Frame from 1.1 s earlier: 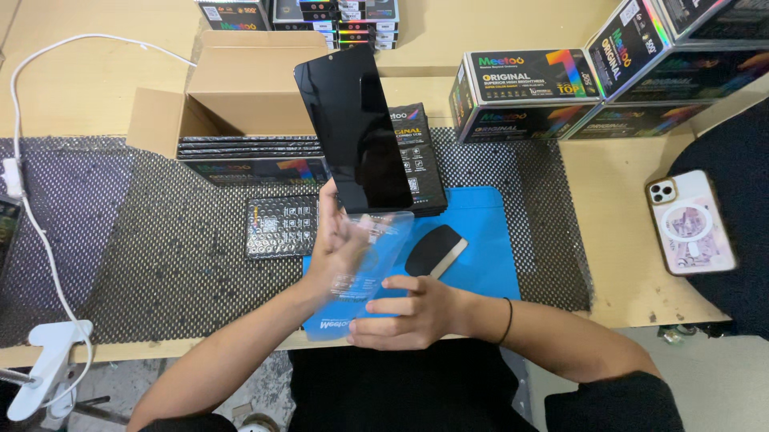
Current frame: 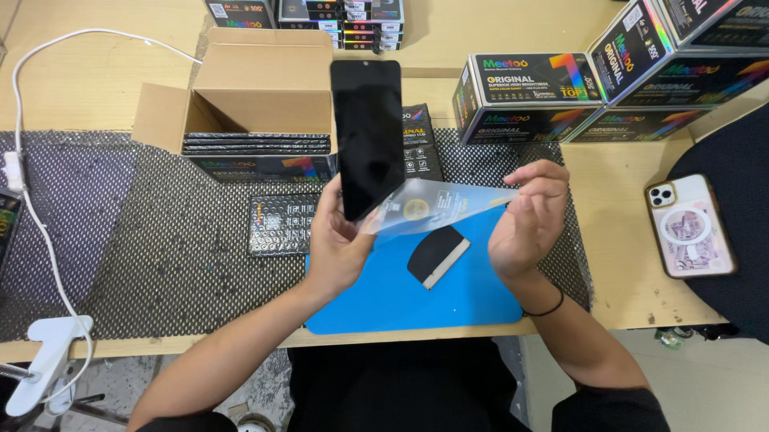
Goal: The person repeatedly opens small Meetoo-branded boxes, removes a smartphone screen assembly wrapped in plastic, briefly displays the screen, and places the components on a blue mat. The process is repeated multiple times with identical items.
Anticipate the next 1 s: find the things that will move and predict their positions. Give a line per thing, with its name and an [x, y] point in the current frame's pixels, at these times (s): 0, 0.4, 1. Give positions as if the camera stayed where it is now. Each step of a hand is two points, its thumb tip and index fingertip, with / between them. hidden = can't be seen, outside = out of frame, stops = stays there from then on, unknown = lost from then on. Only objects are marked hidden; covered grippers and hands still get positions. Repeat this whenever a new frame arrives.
black smartphone screen assembly: [369, 138] [425, 172] [443, 200]
clear printed protective film: [435, 206] [456, 205] [459, 204]
left hand: [383, 215]/[358, 167] [404, 236]/[406, 187] [414, 249]/[422, 202]
right hand: [526, 196]/[522, 204] [534, 179]/[534, 186] [522, 172]/[520, 178]

